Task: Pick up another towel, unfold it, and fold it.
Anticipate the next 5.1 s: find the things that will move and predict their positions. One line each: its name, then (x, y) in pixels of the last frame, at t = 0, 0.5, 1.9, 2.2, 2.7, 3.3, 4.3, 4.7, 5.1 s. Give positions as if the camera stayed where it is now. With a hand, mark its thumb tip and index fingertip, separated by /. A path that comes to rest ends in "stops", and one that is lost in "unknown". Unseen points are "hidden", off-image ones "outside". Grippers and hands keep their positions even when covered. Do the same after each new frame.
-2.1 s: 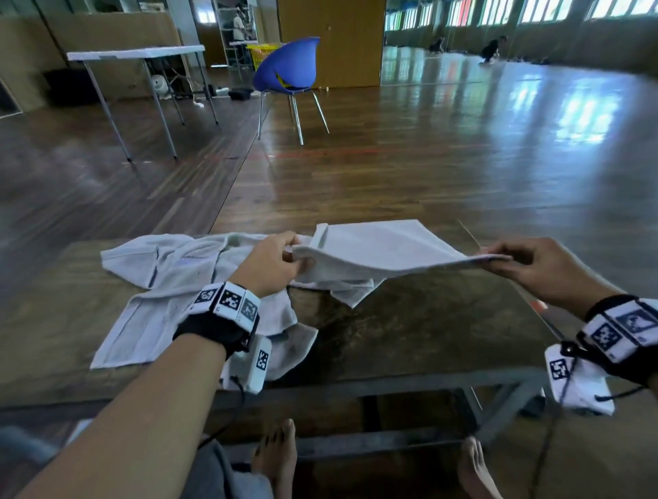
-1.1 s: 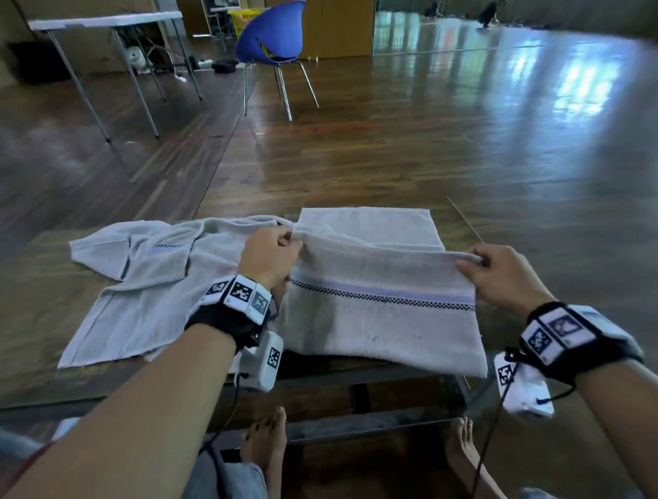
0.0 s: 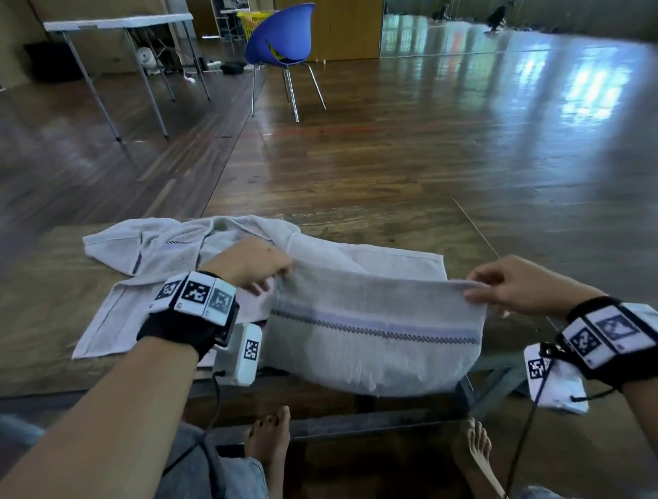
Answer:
grey towel with checkered stripe: (372, 319) (376, 301) (421, 307) (416, 305) (409, 305) (412, 305) (411, 306) (407, 291) (401, 287)
left hand: (287, 266)/(283, 278) (303, 249)/(291, 256) (415, 235)/(414, 234) (421, 235)/(411, 240) (412, 229)/(409, 234) (414, 233)/(414, 235) (416, 242)/(407, 242) (375, 251)/(362, 256) (322, 232)/(319, 239)
right hand: (463, 296)/(467, 302) (428, 263)/(430, 265) (438, 259)/(455, 245) (428, 239)/(431, 233) (418, 236)/(423, 231) (420, 238)/(424, 233) (417, 231)/(417, 228) (454, 214)/(458, 209) (495, 226)/(497, 223)

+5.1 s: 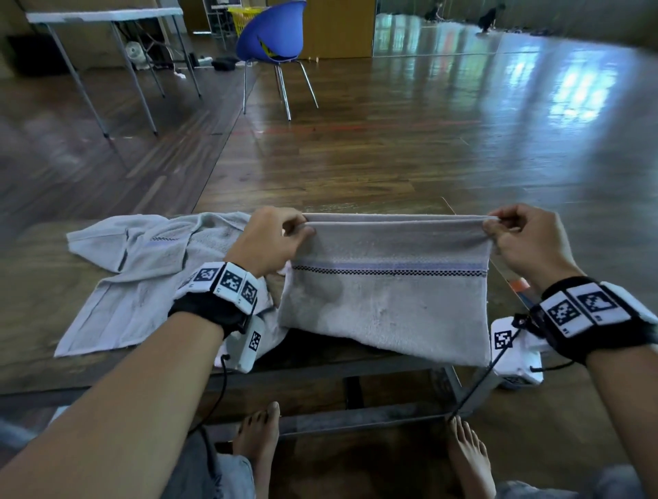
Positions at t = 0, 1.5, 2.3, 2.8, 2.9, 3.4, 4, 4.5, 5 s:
grey towel with checkered stripe: (389, 283) (428, 202) (422, 322) (403, 302) (403, 303) (388, 320) (404, 269) (397, 294) (395, 293)
left hand: (310, 228)/(307, 235) (329, 165)/(315, 165) (343, 322)/(333, 321) (338, 269)/(326, 275) (337, 273)/(318, 279) (311, 286)/(299, 283) (318, 288)/(314, 269) (318, 302)/(291, 303) (366, 316)/(359, 306)
right hand: (481, 223)/(483, 219) (584, 141)/(601, 140) (531, 322)/(526, 328) (480, 260)/(477, 266) (477, 265)/(474, 271) (464, 290)/(464, 288) (511, 302)/(507, 286) (489, 311)/(512, 328) (424, 319)/(421, 307)

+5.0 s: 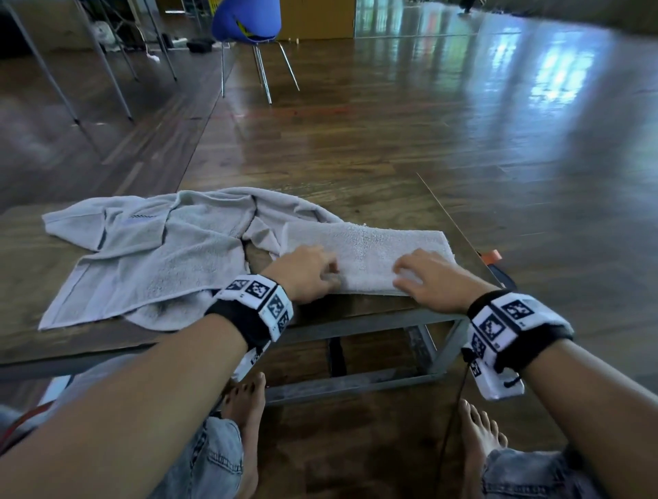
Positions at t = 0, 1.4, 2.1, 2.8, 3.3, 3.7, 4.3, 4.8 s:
grey towel with checkered stripe: (366, 258) (364, 274) (370, 256) (393, 263) (399, 261) (387, 280) (386, 264) (378, 269)
left hand: (339, 280)/(333, 273) (335, 300)/(313, 248) (323, 275)/(299, 257) (338, 316)/(371, 294) (367, 241)/(347, 258) (358, 246)/(346, 263) (359, 234)/(349, 240) (350, 242)/(343, 240)
right hand: (393, 280)/(391, 271) (395, 279)/(425, 246) (401, 272)/(401, 255) (440, 339)/(418, 289) (429, 278)/(427, 274) (419, 264)/(422, 266) (417, 236)/(419, 242) (414, 246)/(425, 255)

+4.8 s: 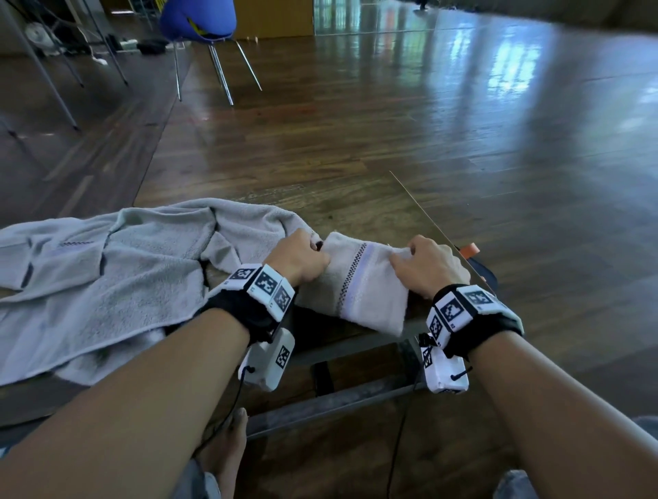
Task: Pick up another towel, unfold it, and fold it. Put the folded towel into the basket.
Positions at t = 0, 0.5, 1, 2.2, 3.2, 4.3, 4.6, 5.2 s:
grey towel with checkered stripe: (358, 281) (358, 292) (348, 292) (358, 296) (356, 299) (228, 285) hidden outside
left hand: (325, 253)/(317, 252) (365, 303)/(349, 280) (386, 303)/(389, 287) (361, 298)/(351, 260) (326, 279)/(307, 270) (198, 260)/(213, 251) outside outside
right hand: (395, 253)/(408, 261) (412, 277)/(420, 301) (399, 296)/(395, 282) (357, 289)/(357, 260) (388, 284)/(392, 255) (284, 266)/(333, 199) outside/(22, 189) outside

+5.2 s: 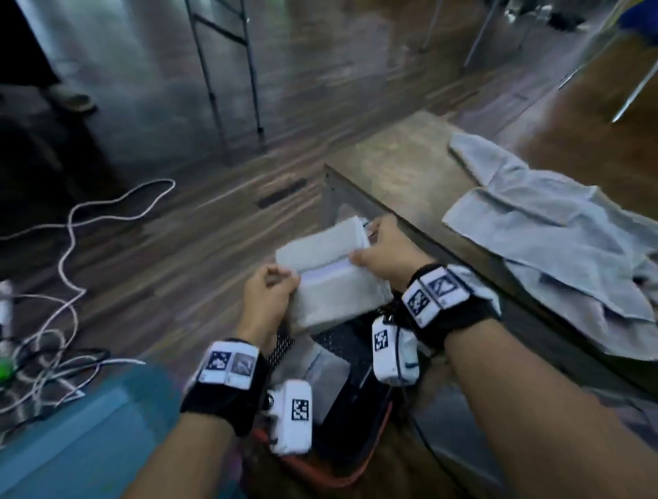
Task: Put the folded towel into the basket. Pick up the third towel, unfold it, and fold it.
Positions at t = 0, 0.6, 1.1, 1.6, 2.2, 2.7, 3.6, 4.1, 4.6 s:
grey towel with checkered stripe: (331, 276) (344, 317) (343, 318) (391, 315) hidden hidden hidden hidden hidden
grey towel with checkered stripe: (622, 242) (622, 242) (622, 242) (622, 242) (622, 242) outside outside outside outside
grey towel with checkered stripe: (550, 231) (550, 231) (550, 231) (550, 231) (550, 231) (550, 231) outside outside outside
left hand: (299, 277)/(291, 274) (337, 336)/(342, 338) (331, 337)/(334, 337) (431, 237)/(437, 247) outside outside outside outside outside
right hand: (349, 254)/(369, 231) (357, 301)/(362, 286) (361, 302)/(363, 300) (467, 187)/(463, 198) outside outside outside outside outside

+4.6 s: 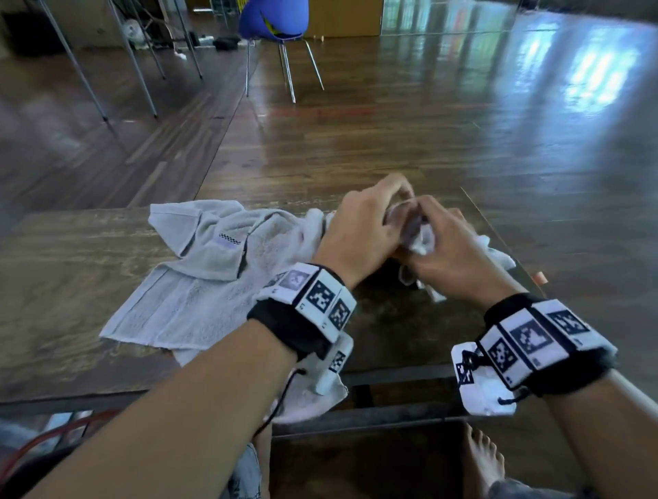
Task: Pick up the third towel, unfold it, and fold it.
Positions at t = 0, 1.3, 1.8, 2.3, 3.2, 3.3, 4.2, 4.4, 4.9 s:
grey towel with checkered stripe: (422, 242) (453, 262) (426, 285) (351, 285) (379, 314) (377, 254) (365, 163) (375, 191) (394, 214)
left hand: (415, 203)/(409, 201) (374, 215)/(376, 227) (381, 264)/(363, 277) (297, 270)/(292, 284) (360, 278)/(338, 275) (348, 225)/(329, 231) (294, 141)/(290, 169) (304, 194)/(300, 210) (301, 232)/(302, 239)
right hand: (394, 247)/(397, 226) (560, 225)/(558, 229) (495, 277)/(492, 286) (394, 282)/(391, 288) (379, 278)/(375, 278) (378, 218)/(375, 219) (443, 144)/(442, 137) (445, 163)/(443, 158) (500, 238)/(492, 225)

